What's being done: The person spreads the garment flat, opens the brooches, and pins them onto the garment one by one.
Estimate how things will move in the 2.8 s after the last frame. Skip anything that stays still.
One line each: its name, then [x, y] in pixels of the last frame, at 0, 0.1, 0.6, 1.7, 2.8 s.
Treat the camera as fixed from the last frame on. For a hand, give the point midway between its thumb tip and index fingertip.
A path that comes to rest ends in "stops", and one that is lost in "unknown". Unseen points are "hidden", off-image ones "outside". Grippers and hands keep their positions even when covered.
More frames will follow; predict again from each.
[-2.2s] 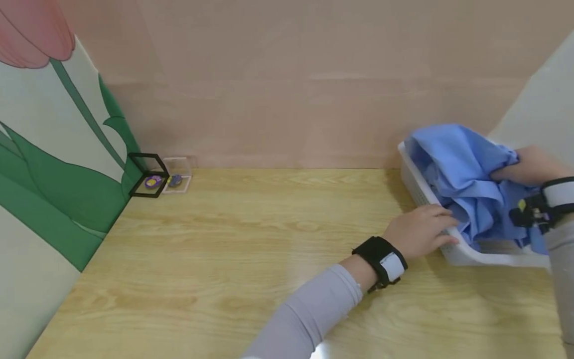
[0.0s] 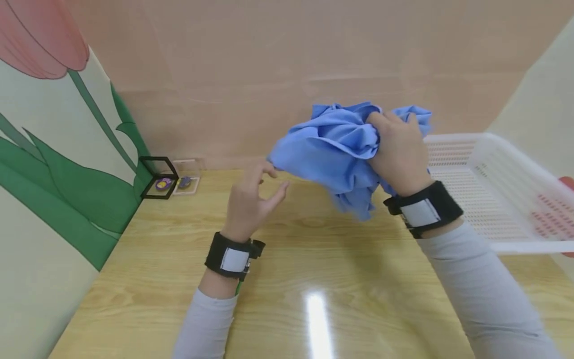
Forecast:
light blue button-up shirt: hidden [330, 161] [303, 206] [312, 208] [321, 201]

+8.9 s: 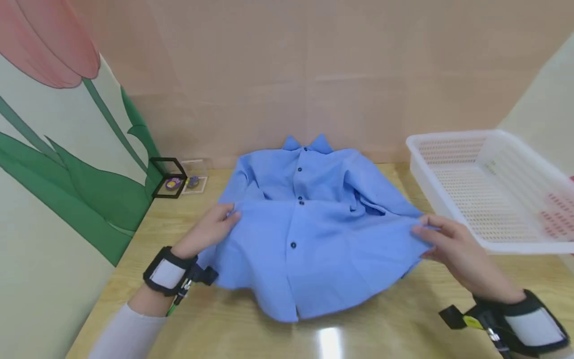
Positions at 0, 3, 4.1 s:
light blue button-up shirt: [309, 227] [300, 246] [301, 242]
left hand: [254, 217] [169, 240] [260, 166]

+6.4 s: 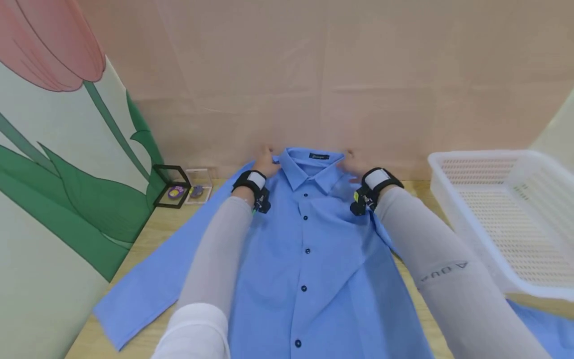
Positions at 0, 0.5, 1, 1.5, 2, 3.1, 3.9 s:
light blue button-up shirt: hidden [309, 260] [326, 257] [331, 258] [329, 258] [336, 261] [331, 266]

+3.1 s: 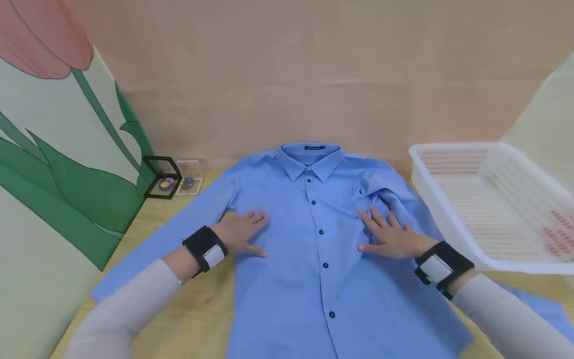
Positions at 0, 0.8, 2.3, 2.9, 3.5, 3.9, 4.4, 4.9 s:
left hand: [282, 234] [266, 239] [260, 235] [242, 210] [219, 189] [211, 181] [200, 183] [204, 183]
right hand: [371, 226] [384, 237] [352, 257] stops

